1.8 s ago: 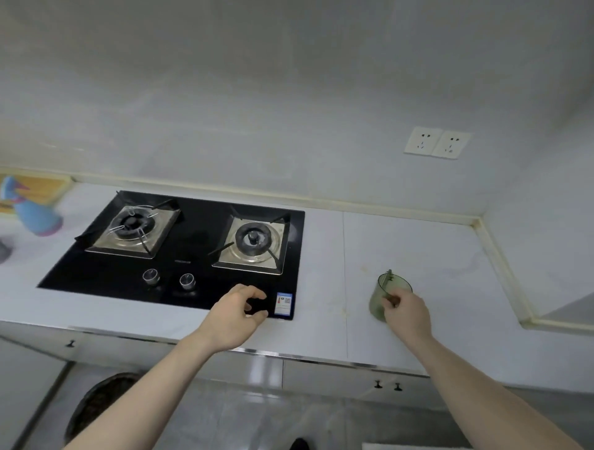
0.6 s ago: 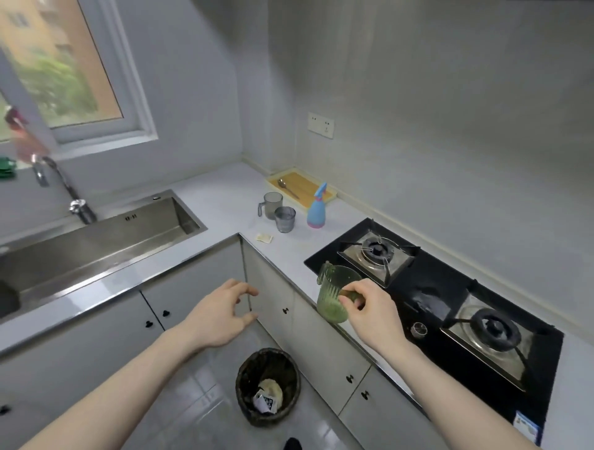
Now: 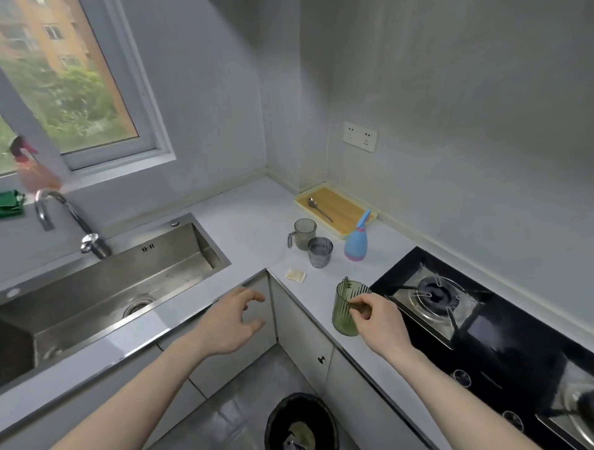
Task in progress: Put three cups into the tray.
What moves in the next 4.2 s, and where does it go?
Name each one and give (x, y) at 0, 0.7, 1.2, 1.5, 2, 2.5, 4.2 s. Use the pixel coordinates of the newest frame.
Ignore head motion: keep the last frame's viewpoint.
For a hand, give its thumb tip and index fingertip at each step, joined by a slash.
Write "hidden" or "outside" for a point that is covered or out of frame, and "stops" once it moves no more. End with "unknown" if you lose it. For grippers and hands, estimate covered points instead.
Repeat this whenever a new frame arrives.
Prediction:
green ribbed mug: (350, 307) (319, 278) (330, 278) (335, 263) (334, 257) (334, 258) (331, 253)
smoky gray mug with handle: (303, 234) (303, 234) (303, 234) (303, 234) (303, 234) (303, 234) (345, 216)
left hand: (265, 317)/(265, 299) (252, 251)/(259, 244) (254, 261)/(259, 253) (273, 241)/(278, 236) (277, 222)/(281, 220) (283, 226)/(286, 224) (332, 216)/(334, 218)
right hand: (353, 313)/(347, 306) (317, 277)/(318, 270) (327, 281)/(328, 273) (330, 268)/(331, 265) (322, 262)/(327, 259) (323, 266)/(326, 260) (347, 249)/(352, 246)

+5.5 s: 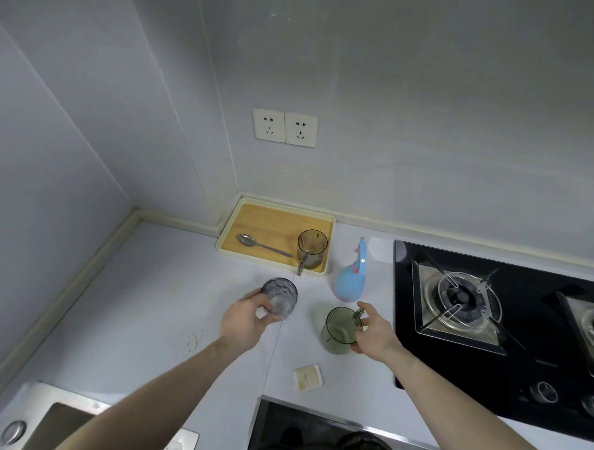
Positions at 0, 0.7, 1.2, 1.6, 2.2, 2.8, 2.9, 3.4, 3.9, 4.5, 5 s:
green ribbed mug: (341, 329) (324, 309) (324, 308) (321, 306) (325, 306) (325, 298) (324, 295) (315, 272) (304, 198) (304, 216) (306, 219)
gray textured tumbler: (278, 297) (268, 239) (275, 240) (276, 239) (280, 233) (289, 239) (287, 237) (277, 241) (278, 236) (286, 244) (286, 244)
left hand: (281, 316)/(270, 314) (274, 250)/(264, 249) (282, 248)/(273, 248) (284, 245)/(274, 245) (286, 244)/(277, 242) (291, 251)/(281, 247) (291, 248)/(282, 244) (279, 249)/(269, 246) (280, 246)/(271, 243) (284, 253)/(276, 249) (284, 253)/(274, 243)
right hand: (358, 330)/(357, 303) (334, 319)/(336, 295) (317, 324)/(334, 288) (311, 317)/(332, 288) (312, 316)/(334, 287) (319, 310)/(332, 277) (319, 306)/(332, 274) (307, 281)/(320, 253) (294, 204)/(314, 185) (296, 225)/(315, 214) (343, 240)/(341, 223)

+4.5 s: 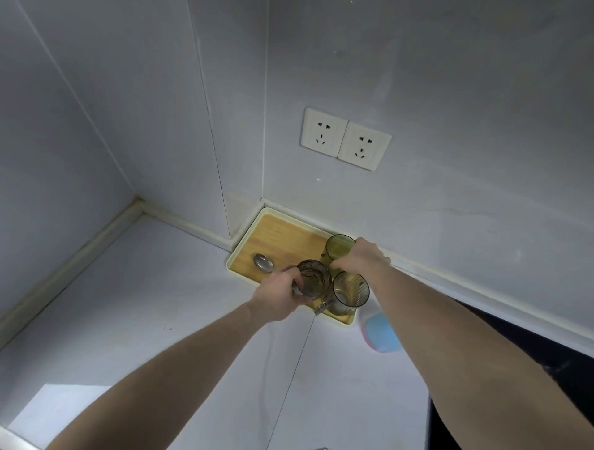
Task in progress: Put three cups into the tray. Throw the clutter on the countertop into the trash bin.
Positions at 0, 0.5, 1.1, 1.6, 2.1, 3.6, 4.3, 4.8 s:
blue spray bottle: (381, 332) (381, 332) (396, 312) (401, 291) stops
metal spoon: (266, 264) (266, 264) (266, 264) (266, 264) (278, 272) (266, 259) stops
left hand: (311, 296)/(301, 288) (312, 299)/(300, 282) (314, 304)/(308, 291) (319, 296)/(308, 277) (270, 272)/(274, 262) (239, 430)/(253, 407) outside outside
right hand: (331, 263)/(355, 250) (394, 303)/(391, 275) (419, 305)/(415, 292) (405, 266)/(401, 248) (296, 302)/(301, 289) (339, 433)/(329, 389) outside outside

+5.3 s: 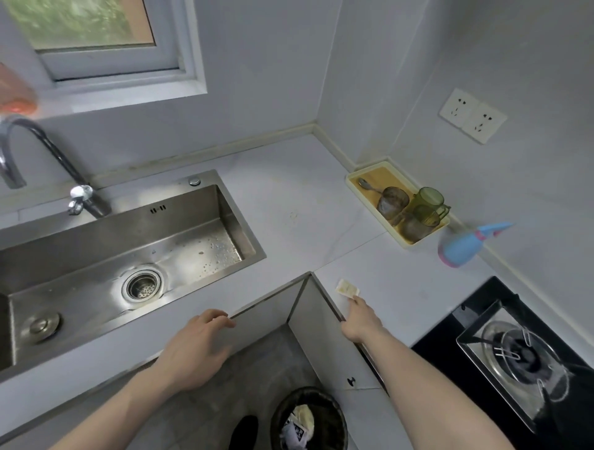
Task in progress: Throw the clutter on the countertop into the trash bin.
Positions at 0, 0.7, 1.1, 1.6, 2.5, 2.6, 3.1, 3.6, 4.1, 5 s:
small cream tea bag: (348, 289) (329, 440) hidden hidden hidden hidden hidden hidden hidden hidden
left hand: (229, 345)/(235, 325) outside outside outside outside outside outside outside outside outside
right hand: (344, 322)/(351, 300) outside outside outside outside outside outside outside outside outside/(83, 438)

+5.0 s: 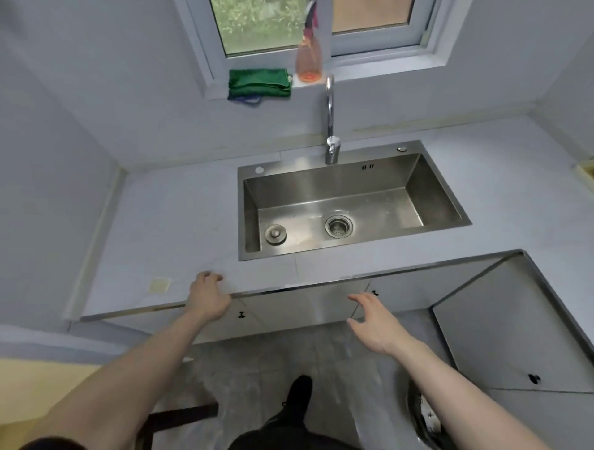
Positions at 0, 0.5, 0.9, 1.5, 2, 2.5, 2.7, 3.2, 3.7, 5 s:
small cream tea bag: (159, 286) (156, 282) (271, 281) (546, 386) outside outside hidden hidden hidden hidden
left hand: (225, 299)/(219, 282) (171, 285)/(170, 288) (265, 287)/(276, 268) (526, 400)/(552, 394) outside outside outside outside (539, 410)/(549, 381) (399, 215)/(397, 190)
right hand: (351, 320)/(351, 297) (308, 294)/(308, 272) (360, 329)/(366, 307) outside outside outside outside outside outside (452, 202)/(435, 178)

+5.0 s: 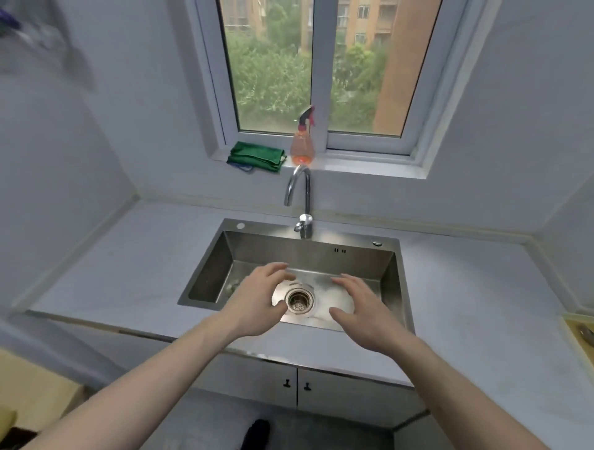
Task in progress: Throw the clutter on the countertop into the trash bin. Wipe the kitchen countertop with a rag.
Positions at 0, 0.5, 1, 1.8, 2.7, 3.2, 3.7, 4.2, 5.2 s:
green rag: (256, 156) (256, 156) (259, 154) (252, 103) (303, 236) (320, 291) (353, 317) (408, 430) outside
left hand: (283, 302)/(294, 278) (234, 178)/(242, 169) (245, 157)/(250, 161) (238, 56)/(241, 51) (312, 189)/(309, 194) (320, 262)/(336, 248) (342, 295)/(352, 288) (390, 361)/(368, 356) (480, 440)/(471, 443)
right hand: (333, 306)/(331, 277) (272, 204)/(276, 186) (277, 183)/(279, 167) (274, 164)/(274, 149) (330, 216)/(333, 210) (342, 275)/(338, 276) (370, 288)/(359, 286) (443, 412)/(428, 408) outside

